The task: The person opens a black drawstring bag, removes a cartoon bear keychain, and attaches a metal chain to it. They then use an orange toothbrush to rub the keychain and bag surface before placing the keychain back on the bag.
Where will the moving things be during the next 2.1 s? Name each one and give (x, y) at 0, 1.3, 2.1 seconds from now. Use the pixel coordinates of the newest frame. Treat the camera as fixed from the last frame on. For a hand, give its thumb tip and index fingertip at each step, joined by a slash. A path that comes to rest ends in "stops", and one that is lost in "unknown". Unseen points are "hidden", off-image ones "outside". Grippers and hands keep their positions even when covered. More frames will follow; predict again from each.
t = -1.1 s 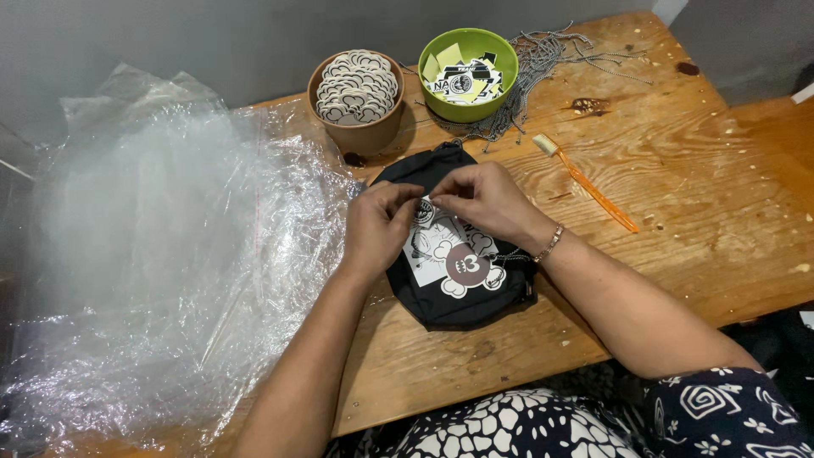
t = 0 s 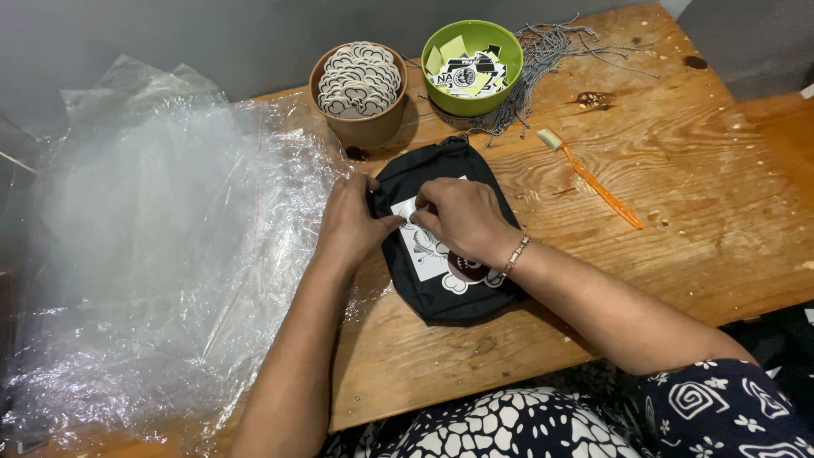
left hand: (399, 223)/(376, 189) (394, 197)/(380, 187) (410, 223)/(408, 205)
right hand: (421, 213)/(419, 205) (434, 204)/(428, 194) (453, 210)/(451, 199)

